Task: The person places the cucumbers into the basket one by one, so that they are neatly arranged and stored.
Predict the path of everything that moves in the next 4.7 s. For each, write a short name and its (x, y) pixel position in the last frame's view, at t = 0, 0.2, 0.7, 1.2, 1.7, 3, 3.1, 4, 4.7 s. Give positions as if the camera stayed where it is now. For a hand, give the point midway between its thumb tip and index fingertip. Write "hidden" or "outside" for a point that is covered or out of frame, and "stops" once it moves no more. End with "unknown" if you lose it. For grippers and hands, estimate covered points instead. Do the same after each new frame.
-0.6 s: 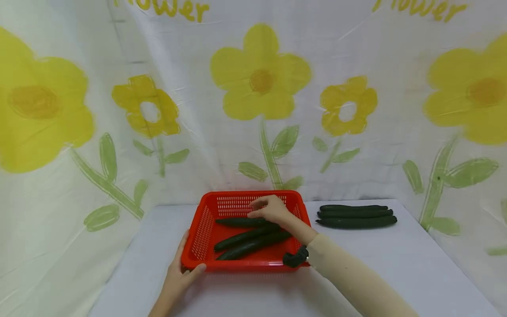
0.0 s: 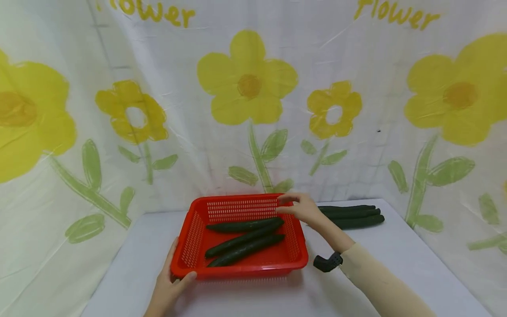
dark green cucumber: (350, 223) (350, 223) (350, 223) (350, 223) (347, 224) (350, 226) (349, 226) (341, 204) (320, 204)
right hand: (274, 204) (288, 205) (320, 212) (341, 218) (342, 224) (346, 227) (346, 226) (339, 205) (316, 204)

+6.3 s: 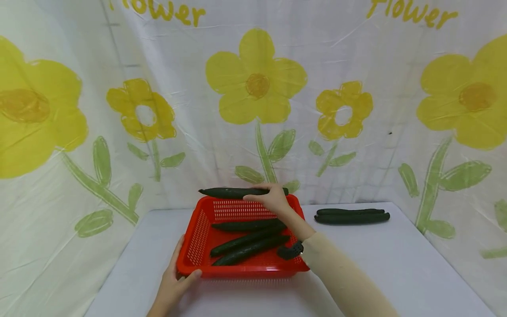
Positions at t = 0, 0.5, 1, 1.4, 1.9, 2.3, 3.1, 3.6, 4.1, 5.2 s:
dark green cucumber: (243, 193) (244, 206) (250, 212) (251, 213) stops
right hand: (242, 193) (240, 204) (244, 211) (244, 211) (244, 211) (243, 206) (271, 197) (319, 201) (343, 216) (348, 222)

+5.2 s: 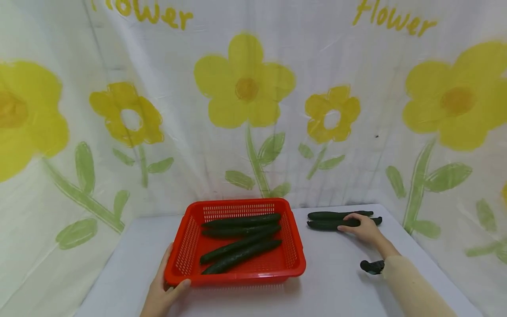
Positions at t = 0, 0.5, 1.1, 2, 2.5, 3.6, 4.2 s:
dark green cucumber: (345, 225) (346, 226) (347, 226) (347, 212) (337, 202) (261, 199) (239, 206)
right hand: (339, 224) (343, 226) (343, 226) (342, 210) (334, 200) (258, 198) (233, 204)

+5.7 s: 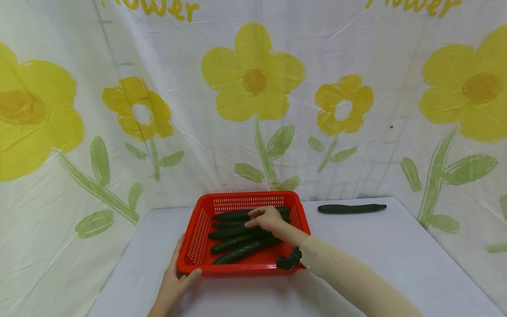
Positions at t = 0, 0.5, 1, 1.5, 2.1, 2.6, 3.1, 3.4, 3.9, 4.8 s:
dark green cucumber: (352, 209) (352, 209) (352, 209) (352, 209) (352, 209) (354, 213) (355, 214) (354, 214) (345, 205) (286, 195)
right hand: (243, 220) (242, 218) (261, 203) (317, 193) (347, 202) (348, 212) (350, 215) (348, 214) (341, 205) (285, 196)

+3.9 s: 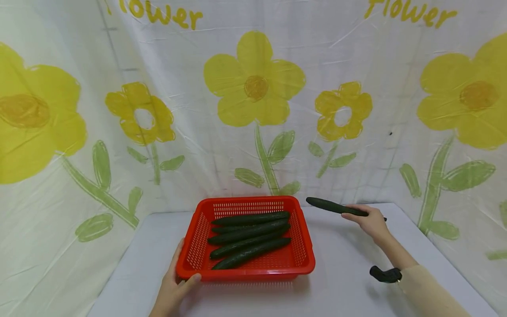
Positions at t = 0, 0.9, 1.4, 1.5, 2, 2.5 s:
dark green cucumber: (345, 210) (286, 200) (253, 202) (249, 204) (247, 219) (249, 230)
right hand: (341, 210) (285, 201) (252, 202) (248, 204) (242, 219) (244, 229)

